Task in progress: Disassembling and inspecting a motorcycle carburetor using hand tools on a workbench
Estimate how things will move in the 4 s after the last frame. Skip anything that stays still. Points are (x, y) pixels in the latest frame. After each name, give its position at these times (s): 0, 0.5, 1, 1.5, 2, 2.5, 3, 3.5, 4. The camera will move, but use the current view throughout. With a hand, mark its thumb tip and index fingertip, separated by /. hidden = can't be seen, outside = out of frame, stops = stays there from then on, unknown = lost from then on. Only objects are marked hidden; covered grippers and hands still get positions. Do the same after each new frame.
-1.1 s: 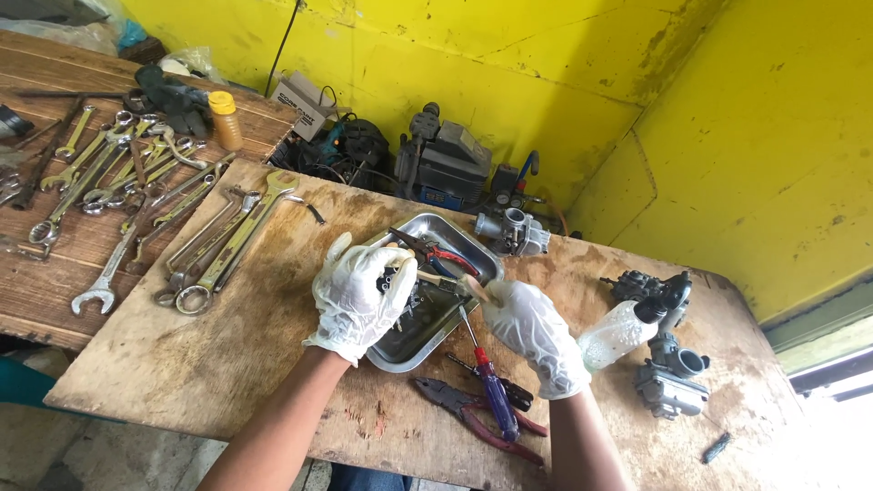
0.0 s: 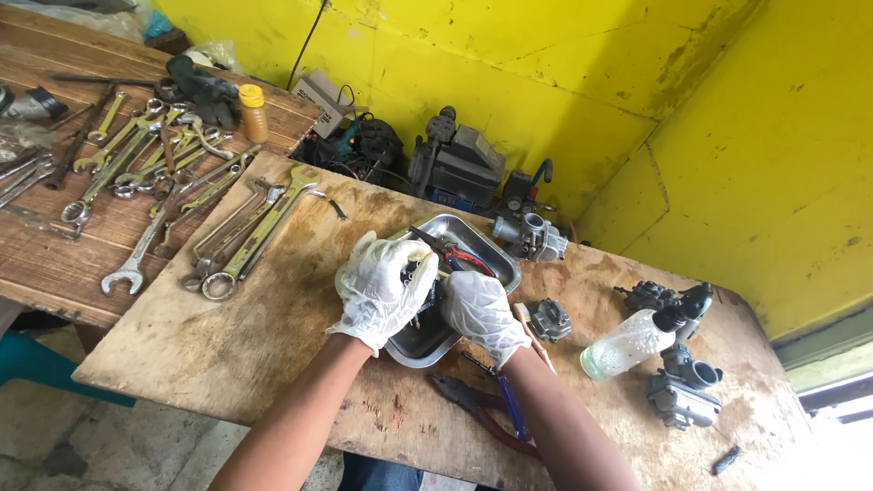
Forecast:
small brass carburetor jet: hidden hidden hidden (440, 301) (452, 301) (448, 311) (431, 319) hidden hidden
left hand: (440, 261)/(427, 253) (447, 278)/(427, 249) (440, 263)/(416, 253) (424, 254)/(407, 258) (425, 243)/(418, 247) (427, 241)/(414, 246) stops
right hand: (434, 295)/(440, 288) (448, 304)/(454, 295) (448, 314)/(453, 304) (447, 306)/(455, 302) (456, 310)/(464, 307) (451, 333)/(457, 314) (437, 337)/(443, 317) (440, 320)/(443, 310) (478, 310)/(482, 310)

